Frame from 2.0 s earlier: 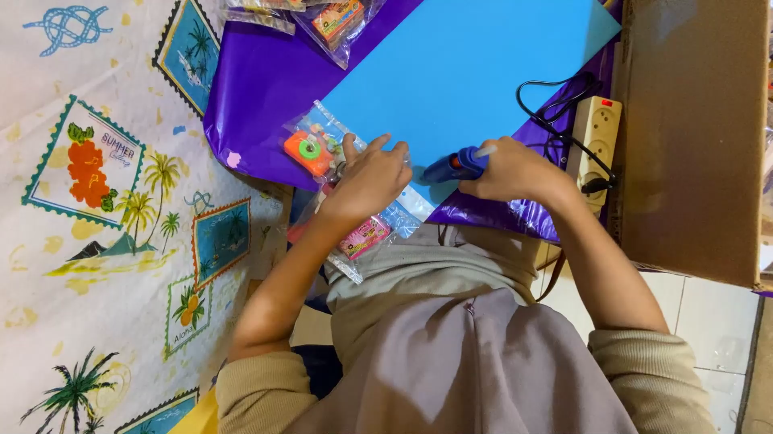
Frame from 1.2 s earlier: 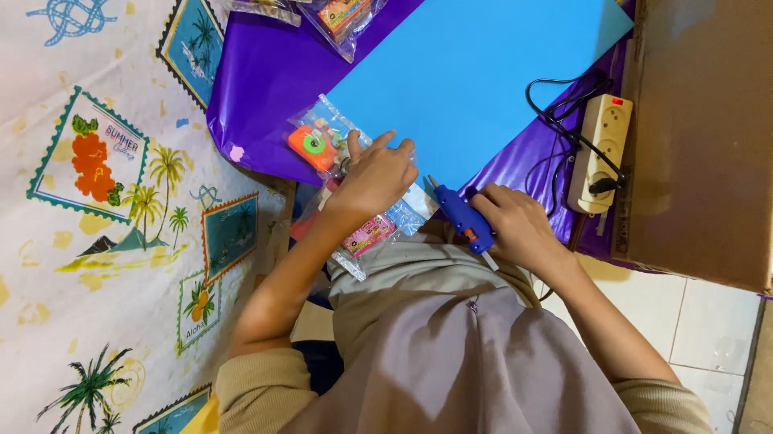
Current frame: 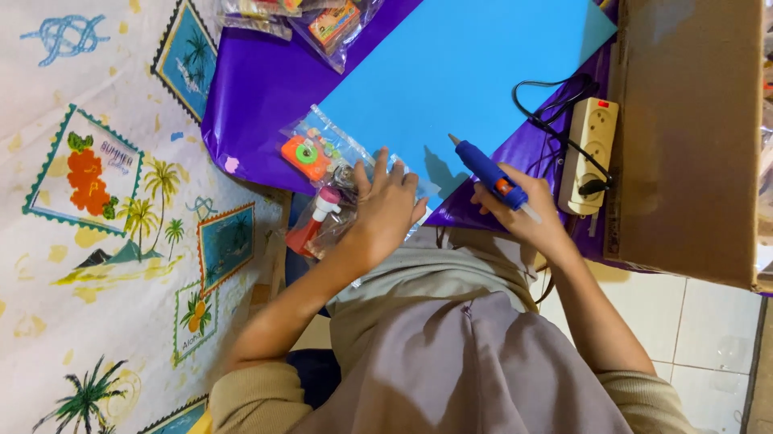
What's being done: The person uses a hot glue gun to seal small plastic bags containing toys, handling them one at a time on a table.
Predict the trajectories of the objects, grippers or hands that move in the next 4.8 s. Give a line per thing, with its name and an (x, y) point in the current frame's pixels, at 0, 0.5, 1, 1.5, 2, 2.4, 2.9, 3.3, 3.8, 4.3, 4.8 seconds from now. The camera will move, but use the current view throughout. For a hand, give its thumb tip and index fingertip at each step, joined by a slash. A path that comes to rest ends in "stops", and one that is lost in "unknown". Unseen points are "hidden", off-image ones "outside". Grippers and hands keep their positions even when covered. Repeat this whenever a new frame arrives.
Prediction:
blue hot glue gun: (489, 175) (474, 176) (478, 180) (493, 185) (493, 188) (496, 192) (506, 193) (503, 205) (466, 210) (459, 205) (459, 203)
clear bag with green, pink and blue toys: (417, 199) (426, 197) (427, 198) (428, 196) (429, 197) (430, 197) (431, 193) (421, 198) (406, 218) stops
left hand: (425, 197)/(409, 182) (434, 208)/(412, 185) (440, 211)/(409, 177) (436, 207)/(408, 178) (436, 205)/(414, 188) (437, 203)/(419, 192) (420, 192)/(418, 195) (419, 190)/(415, 194) (405, 175)/(402, 185) (411, 175)/(407, 184) (415, 175)/(409, 181)
right hand: (475, 193)/(479, 194) (458, 192)/(461, 195) (460, 191)/(461, 197) (474, 196)/(470, 196) (473, 198)/(470, 200) (477, 201)/(472, 202) (487, 202)/(483, 200) (485, 215)/(495, 223) (466, 228)/(478, 223) (457, 226)/(471, 217) (459, 221)/(471, 216)

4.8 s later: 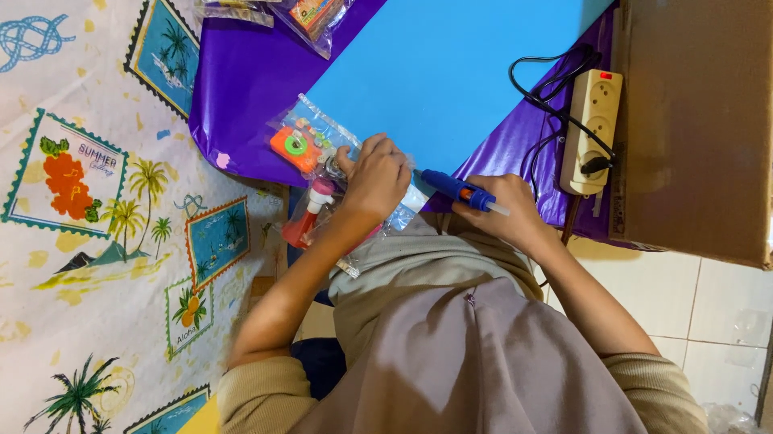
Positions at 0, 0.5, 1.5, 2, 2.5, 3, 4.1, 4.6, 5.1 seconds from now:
blue hot glue gun: (457, 189) (457, 190) (460, 192) (461, 195) (463, 197) (459, 184) (505, 168) (494, 162) (487, 158)
clear bag with green, pink and blue toys: (405, 206) (405, 207) (405, 207) (404, 208) (404, 208) (406, 208) (417, 189) stops
left hand: (411, 162)/(404, 169) (409, 160)/(404, 169) (409, 163)/(405, 169) (408, 163)/(404, 169) (406, 163)/(403, 170) (407, 165)/(404, 174) (413, 190)/(412, 181) (418, 194)/(416, 173) (424, 197)/(416, 181)
right hand: (457, 208)/(470, 202) (458, 209)/(473, 204) (463, 209)/(477, 207) (464, 212)/(482, 213) (464, 215)/(483, 215) (459, 209)/(484, 200) (496, 192)/(508, 192) (466, 176)/(453, 171) (457, 171)/(443, 174)

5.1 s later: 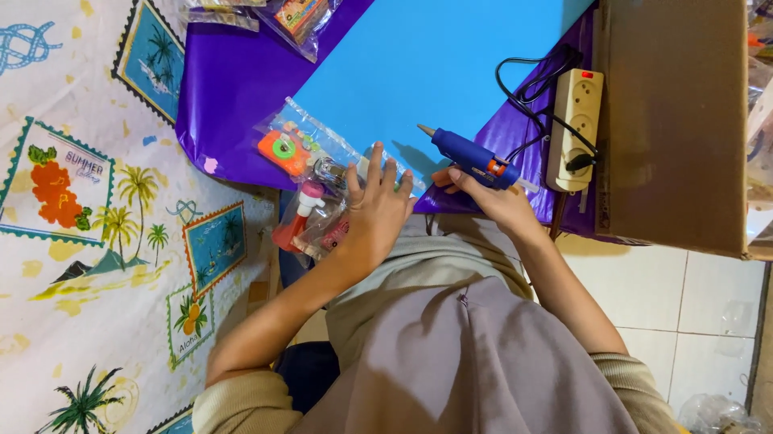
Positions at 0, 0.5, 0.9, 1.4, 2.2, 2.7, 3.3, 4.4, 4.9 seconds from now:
blue hot glue gun: (475, 158) (464, 158) (472, 162) (496, 190) (464, 203) (460, 200) (459, 198) (461, 203) (464, 205)
clear bag with green, pink and blue toys: (409, 189) (402, 178) (400, 178) (394, 175) (394, 174) (398, 174) (402, 181) stops
left hand: (415, 198)/(407, 182) (412, 196)/(412, 185) (418, 197)/(413, 188) (413, 184)/(414, 191) (403, 186)/(409, 182) stops
right hand: (447, 171)/(433, 175) (439, 170)/(429, 169) (443, 175)/(435, 179) (476, 204)/(488, 210) (463, 218)/(475, 215) (458, 218)/(470, 210) (458, 212)/(473, 214) (462, 218)/(477, 219) (464, 219)/(482, 224)

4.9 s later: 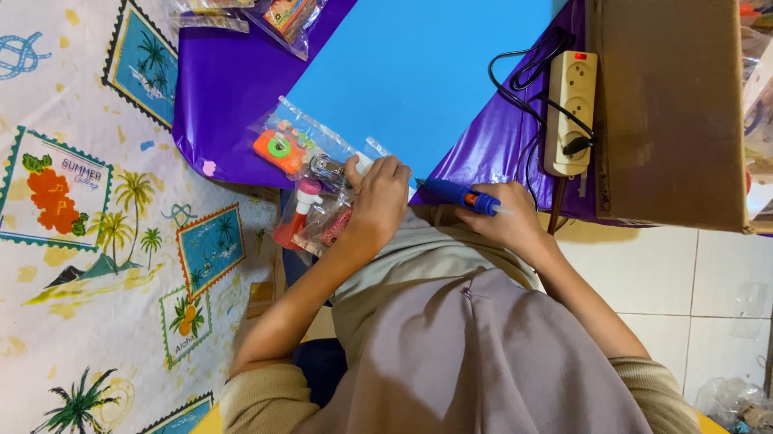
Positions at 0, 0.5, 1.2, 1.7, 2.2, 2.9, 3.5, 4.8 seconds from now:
blue hot glue gun: (461, 197) (463, 197) (460, 205) (455, 213) (456, 188) (443, 164) (491, 150) (444, 155)
left hand: (401, 176)/(404, 178) (401, 176)/(404, 178) (400, 177)/(404, 181) (401, 176)/(405, 180) (403, 176)/(405, 180) (405, 180)/(407, 177) (408, 183)/(411, 183) (420, 192)/(416, 178)
right hand: (462, 210)/(480, 215) (463, 213)/(482, 216) (466, 227)/(475, 214) (474, 232)/(476, 216) (463, 212)/(470, 198) (462, 188)/(478, 169) (490, 173)/(493, 181) (455, 175)/(450, 150)

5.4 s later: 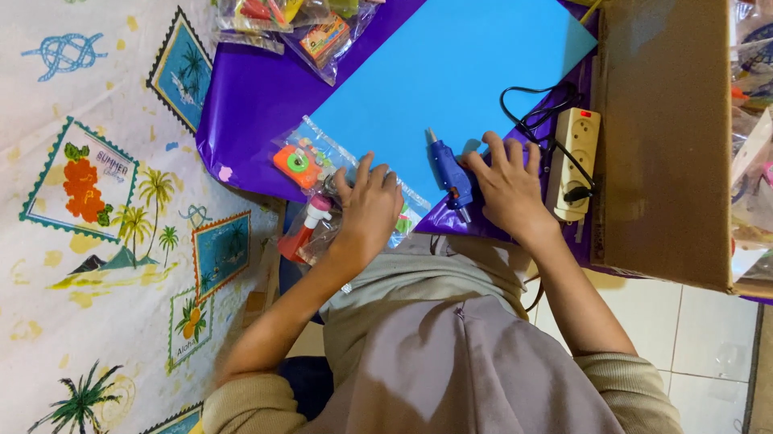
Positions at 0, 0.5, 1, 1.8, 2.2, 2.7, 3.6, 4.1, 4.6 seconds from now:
left hand: (397, 186)/(392, 178) (394, 188)/(392, 180) (386, 190)/(390, 189) (382, 183)/(385, 174) (390, 179)/(381, 182) (374, 170)/(374, 173) (391, 182)/(382, 186) (393, 175)/(387, 180) (390, 183)/(386, 174)
right hand: (496, 201)/(473, 165) (440, 216)/(409, 195) (445, 225)/(427, 205) (435, 199)/(405, 186) (436, 208)/(411, 194) (447, 220)/(429, 212) (443, 208)/(414, 199) (450, 208)/(426, 204) (452, 218)/(434, 209)

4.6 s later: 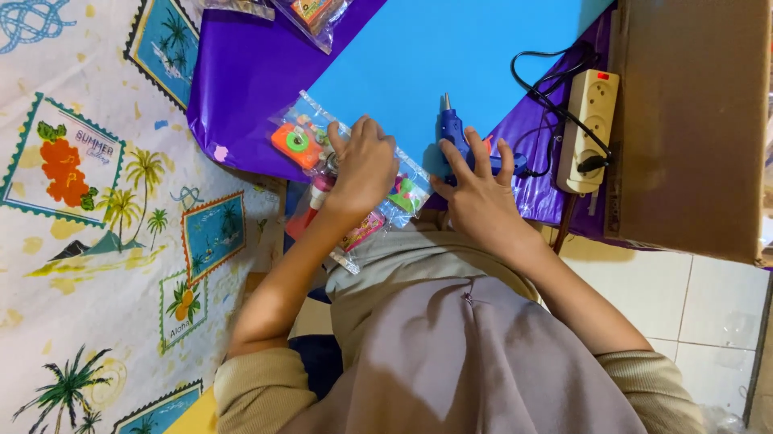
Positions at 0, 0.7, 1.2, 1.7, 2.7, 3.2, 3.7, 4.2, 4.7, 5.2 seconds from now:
clear bag with green, pink and blue toys: (405, 195) (405, 195) (405, 195) (395, 179) (403, 194) (402, 187) (412, 177) (436, 155) (387, 181) (365, 196)
left hand: (391, 159)/(386, 150) (355, 134)/(365, 131) (335, 123)/(344, 117) (343, 116)/(353, 108) (384, 158)/(389, 153) (383, 138)/(379, 158) (398, 152)/(385, 153) (435, 43)/(440, 27) (279, 168)/(277, 169) (301, 214)/(305, 204)
right hand: (456, 195)/(437, 186) (422, 169)/(401, 153) (432, 171)/(416, 163) (426, 153)/(427, 152) (419, 176)/(403, 159) (425, 190)/(415, 172) (442, 184)/(442, 181) (604, 165)/(593, 150) (406, 186)/(401, 180) (377, 184)/(363, 166)

